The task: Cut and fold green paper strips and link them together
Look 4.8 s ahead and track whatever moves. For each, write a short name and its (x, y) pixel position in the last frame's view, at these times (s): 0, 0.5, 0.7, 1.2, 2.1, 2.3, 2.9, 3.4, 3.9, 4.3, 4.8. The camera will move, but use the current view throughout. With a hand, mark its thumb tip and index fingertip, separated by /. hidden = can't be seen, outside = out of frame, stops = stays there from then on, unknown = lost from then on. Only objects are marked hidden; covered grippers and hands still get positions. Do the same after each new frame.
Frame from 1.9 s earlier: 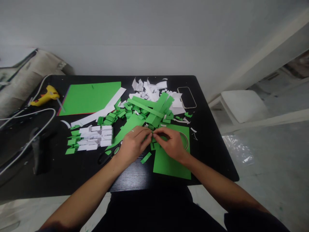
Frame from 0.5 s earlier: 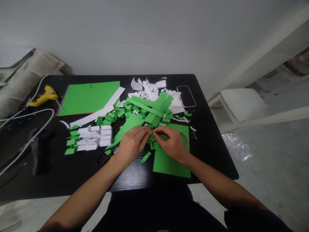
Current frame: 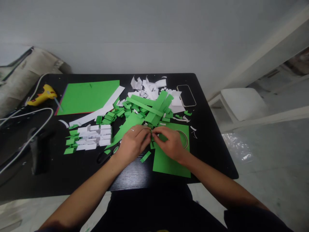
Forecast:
small folded green paper strip: (151, 131) (150, 131) (150, 131) (150, 131) (151, 131) (151, 131) (147, 130) (138, 122) (148, 128) (148, 127) (141, 118)
left hand: (151, 134)/(153, 134) (149, 134)/(151, 132) (149, 134)/(151, 133) (149, 133)/(152, 133) (149, 134)/(150, 133) (149, 133)/(150, 133) (146, 131)/(146, 132) (136, 121)/(136, 122) (149, 130)/(147, 126) (149, 129)/(146, 127) (142, 123)/(138, 121)
right hand: (153, 134)/(150, 135) (153, 134)/(151, 134) (153, 134)/(151, 134) (153, 134)/(151, 134) (153, 133)/(152, 133) (153, 133)/(152, 133) (154, 131)/(154, 131) (157, 126)/(158, 125) (155, 128)/(156, 128) (157, 125)/(156, 126) (148, 140)/(147, 137)

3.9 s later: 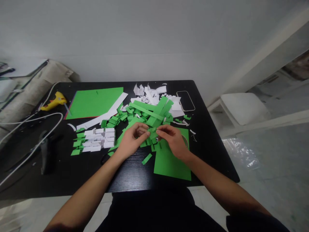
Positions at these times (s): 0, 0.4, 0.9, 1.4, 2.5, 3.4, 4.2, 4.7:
linked green paper chain: (149, 141) (149, 141) (146, 142) (149, 134) (153, 140) (156, 138) (153, 135) (156, 134)
small folded green paper strip: (149, 131) (149, 130) (142, 122) (142, 122) (147, 132) (152, 132) (151, 130) (152, 133)
left hand: (150, 133)/(148, 129) (150, 132)/(148, 130) (144, 126)/(140, 124) (142, 125)/(137, 125) (144, 130)/(144, 130) (149, 131)/(148, 134) (150, 129)/(147, 134) (149, 132)/(147, 135)
right hand: (155, 131)/(157, 131) (158, 129)/(157, 129) (149, 143)/(148, 140) (154, 137)/(153, 128) (154, 134)/(151, 137) (156, 130)/(156, 133) (154, 133)/(157, 131) (157, 134)/(154, 130)

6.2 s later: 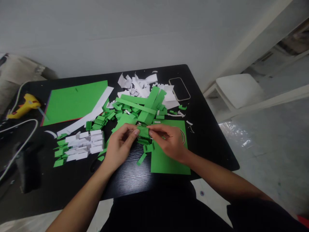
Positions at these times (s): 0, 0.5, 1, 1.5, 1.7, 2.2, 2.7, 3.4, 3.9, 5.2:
linked green paper chain: (143, 137) (143, 136) (144, 137) (145, 139) (145, 140) (145, 140) (141, 135) (144, 130) (144, 130) (143, 125)
left hand: (139, 130)/(138, 133) (139, 131)/(138, 132) (140, 132)/(138, 134) (142, 131)/(139, 133) (143, 131)/(139, 133) (143, 131)/(139, 137) (140, 126)/(136, 130) (141, 130)/(139, 125) (144, 134)/(143, 125) (135, 130)/(133, 121)
right hand: (149, 132)/(145, 128) (150, 133)/(145, 129) (147, 133)/(147, 129) (145, 134)/(147, 129) (143, 135)/(147, 132) (142, 138)/(145, 130) (142, 142)/(144, 129) (143, 137)/(144, 126) (146, 135)/(143, 125) (151, 130)/(152, 117)

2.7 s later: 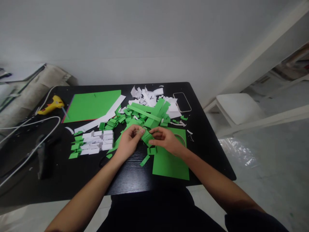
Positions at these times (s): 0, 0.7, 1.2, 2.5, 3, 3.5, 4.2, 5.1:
linked green paper chain: (147, 137) (150, 134) (149, 134) (150, 129) (149, 130) (151, 127) stops
left hand: (147, 130)/(143, 133) (147, 133)/(145, 129) (149, 137)/(148, 130) (144, 132)/(142, 124) (149, 136)/(147, 125) (144, 131)/(143, 121) (140, 127)/(139, 118) (141, 125)/(137, 121)
right hand: (148, 144)/(149, 133) (149, 140)/(150, 131) (151, 138)/(149, 129) (157, 133)/(158, 123) (153, 137)/(154, 124) (155, 133)/(156, 121) (158, 131)/(160, 120) (158, 127)/(159, 120)

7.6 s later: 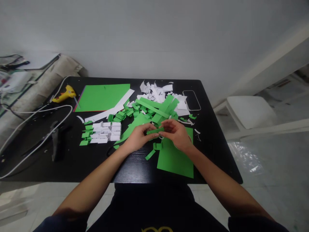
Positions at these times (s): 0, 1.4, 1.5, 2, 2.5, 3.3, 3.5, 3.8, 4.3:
linked green paper chain: (155, 131) (156, 130) (154, 130) (141, 141) stops
left hand: (159, 135)/(157, 133) (154, 126)/(149, 133) (151, 123)/(146, 131) (137, 135)/(133, 136) outside (170, 193)/(162, 217) (157, 167)/(151, 179) (145, 161)/(138, 171) (129, 150)/(129, 145)
right hand: (158, 134)/(162, 124) (160, 127)/(164, 120) (164, 126)/(170, 124) (152, 163)/(171, 170) (146, 223)/(130, 224) (164, 179)/(146, 182) (158, 163)/(153, 161) (159, 167)/(152, 165) (157, 167)/(150, 166)

